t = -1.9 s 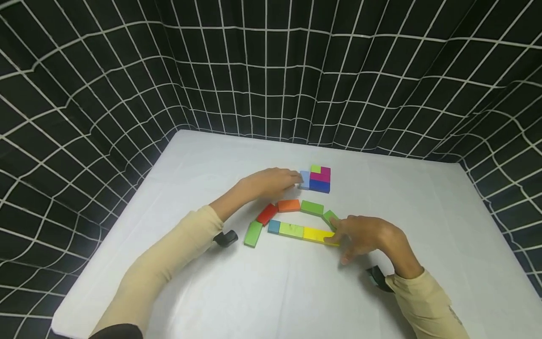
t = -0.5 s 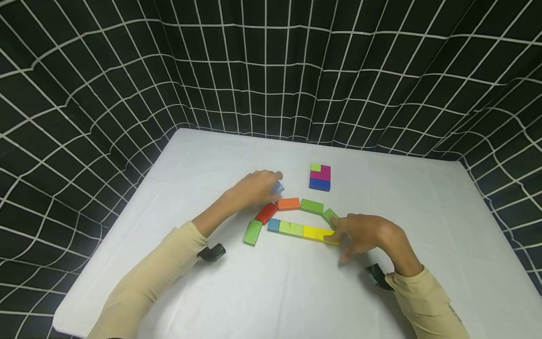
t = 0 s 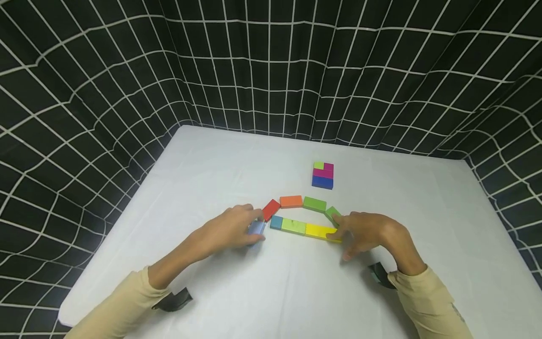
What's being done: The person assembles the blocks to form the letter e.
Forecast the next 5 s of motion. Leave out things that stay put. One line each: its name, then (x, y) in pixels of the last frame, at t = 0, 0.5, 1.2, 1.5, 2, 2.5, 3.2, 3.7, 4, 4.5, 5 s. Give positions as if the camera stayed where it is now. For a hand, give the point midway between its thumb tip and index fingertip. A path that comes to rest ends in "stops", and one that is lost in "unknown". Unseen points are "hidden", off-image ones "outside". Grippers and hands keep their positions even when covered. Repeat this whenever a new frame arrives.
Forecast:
light blue rectangular block: (256, 228) (247, 261) (253, 259) stops
dark blue rectangular block: (322, 183) (322, 183) (322, 183) (322, 183) (322, 183) (322, 183) (322, 183) (322, 183) (322, 183) (344, 197) (341, 209)
left hand: (268, 232) (257, 257) (251, 259) (253, 258) (253, 257) (253, 256) (271, 220) (274, 227) (275, 228) (275, 228) (277, 232)
right hand: (341, 252) (341, 251) (341, 252) (340, 252) (341, 252) (341, 252) (342, 251) (335, 230) (331, 199) (349, 201) (344, 216)

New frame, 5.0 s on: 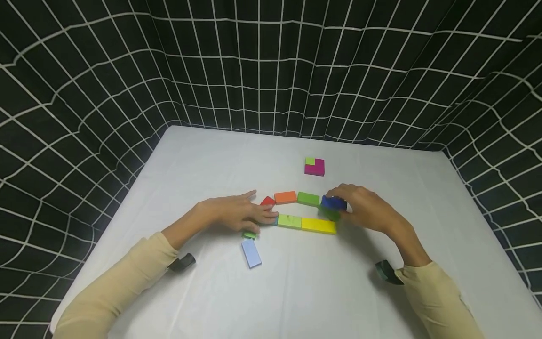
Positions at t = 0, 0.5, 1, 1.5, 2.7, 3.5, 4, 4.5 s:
dark blue rectangular block: (334, 202) (277, 275) (268, 271) stops
magenta rectangular block: (314, 170) (314, 170) (314, 170) (314, 170) (314, 170) (333, 184) (324, 214) (298, 270)
right hand: (337, 209) (287, 278) (276, 275) (274, 274) (317, 185) (339, 184) (328, 218) (303, 274)

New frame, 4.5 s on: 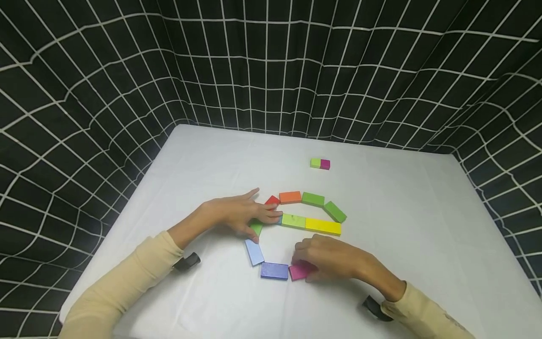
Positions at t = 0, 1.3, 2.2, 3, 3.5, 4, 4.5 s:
small lime green cube: (315, 163) (315, 163) (314, 163) (313, 170) (320, 184) (323, 242) (323, 264)
right hand: (307, 275) (305, 266) (323, 169) (319, 170) (322, 186) (329, 247) (325, 268)

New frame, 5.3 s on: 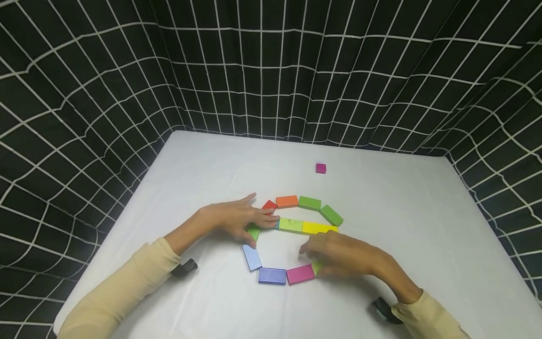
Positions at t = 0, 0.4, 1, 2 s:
small magenta cube: (321, 169) (321, 169) (322, 171) (336, 237)
right hand: (316, 266) (313, 229) (325, 173) (340, 244)

